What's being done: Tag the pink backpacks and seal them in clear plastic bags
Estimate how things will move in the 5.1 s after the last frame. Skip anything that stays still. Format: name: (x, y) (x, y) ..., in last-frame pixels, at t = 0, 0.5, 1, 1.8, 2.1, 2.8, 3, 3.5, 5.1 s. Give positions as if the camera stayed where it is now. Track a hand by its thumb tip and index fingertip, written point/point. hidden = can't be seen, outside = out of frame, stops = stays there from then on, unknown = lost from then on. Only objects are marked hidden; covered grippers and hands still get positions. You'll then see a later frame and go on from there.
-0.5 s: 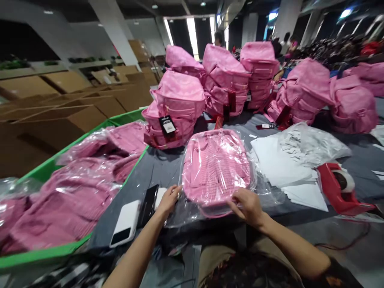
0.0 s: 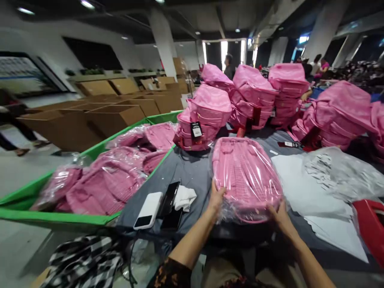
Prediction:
pink backpack in clear plastic bag: (245, 178) (158, 134) (133, 160) stops
red hang tag with white label: (288, 144) (288, 144) (288, 144) (288, 144) (288, 144) (288, 144) (288, 144) (292, 151) hidden
left hand: (228, 187)/(218, 174) (122, 220)/(94, 204) (199, 255)/(206, 253) (242, 183)/(240, 175) (240, 186)/(240, 178) (236, 189)/(241, 176) (236, 189)/(241, 176) (236, 190)/(241, 176) (238, 168)/(236, 162)
right hand: (266, 203)/(276, 194) (209, 186)/(218, 164) (246, 267)/(239, 253) (276, 182)/(272, 180) (283, 155)/(279, 156) (271, 184)/(265, 184) (271, 154)/(267, 153) (288, 148)/(286, 148) (253, 198)/(250, 202)

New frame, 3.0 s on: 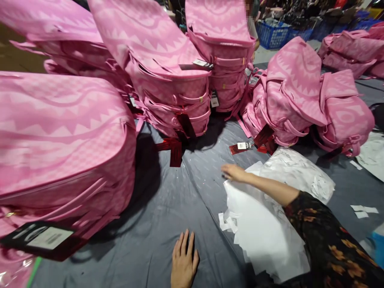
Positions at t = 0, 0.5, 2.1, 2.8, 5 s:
red hang tag with white label: (241, 146) (250, 154) hidden hidden hidden
left hand: (192, 248)/(192, 233) (191, 250)/(192, 233) (179, 246)/(176, 229) unknown
right hand: (226, 175)/(221, 172) (245, 149)/(243, 146) outside (136, 270)/(143, 251) (162, 247)/(166, 227)

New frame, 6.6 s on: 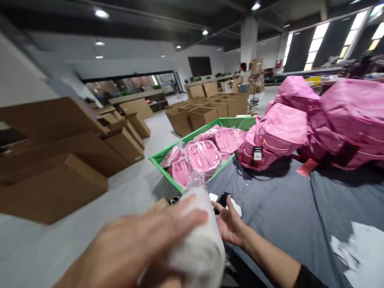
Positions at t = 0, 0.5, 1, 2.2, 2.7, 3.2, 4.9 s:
bundle of printed clear plastic bags: (197, 236) (294, 217) (296, 226) hidden hidden (310, 226) hidden
thin white tie strip: hidden (310, 216) (312, 230) hidden hidden hidden hidden
left hand: (164, 266)/(194, 224) outside (323, 257)/(296, 217) unknown
right hand: (227, 195)/(206, 204) (310, 218)/(304, 226) (322, 245)/(317, 236) unknown

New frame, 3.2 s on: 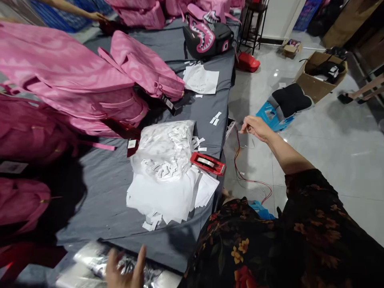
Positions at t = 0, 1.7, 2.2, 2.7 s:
bundle of printed clear plastic bags: (123, 270) hidden (106, 252) (137, 273)

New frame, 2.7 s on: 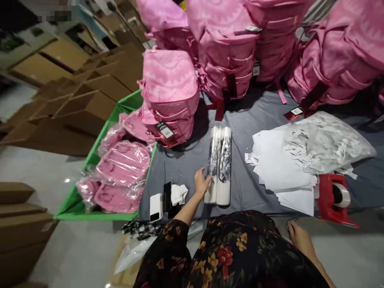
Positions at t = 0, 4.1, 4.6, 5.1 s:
left hand: (211, 175)/(206, 167) (211, 194)/(210, 192) (212, 195)/(208, 193) (208, 190)/(209, 189)

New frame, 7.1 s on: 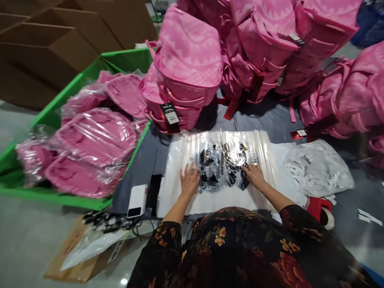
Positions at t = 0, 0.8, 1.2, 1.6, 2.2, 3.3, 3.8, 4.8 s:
bundle of printed clear plastic bags: (219, 172) (216, 173) (227, 170) (227, 169) (228, 170) (218, 171) (214, 173) (213, 174)
left hand: (194, 175)/(195, 165) (209, 169)/(204, 167) (182, 172)/(183, 169) (199, 175)/(200, 165) (179, 168)/(177, 165) (177, 163)/(160, 163) (180, 167)/(175, 170) unknown
right hand: (253, 170)/(249, 167) (251, 172)/(249, 164) (258, 172)/(256, 164) (259, 172)/(258, 164) (262, 162)/(266, 161) (257, 152)/(266, 144) (255, 157)/(255, 155) (269, 149)/(269, 150)

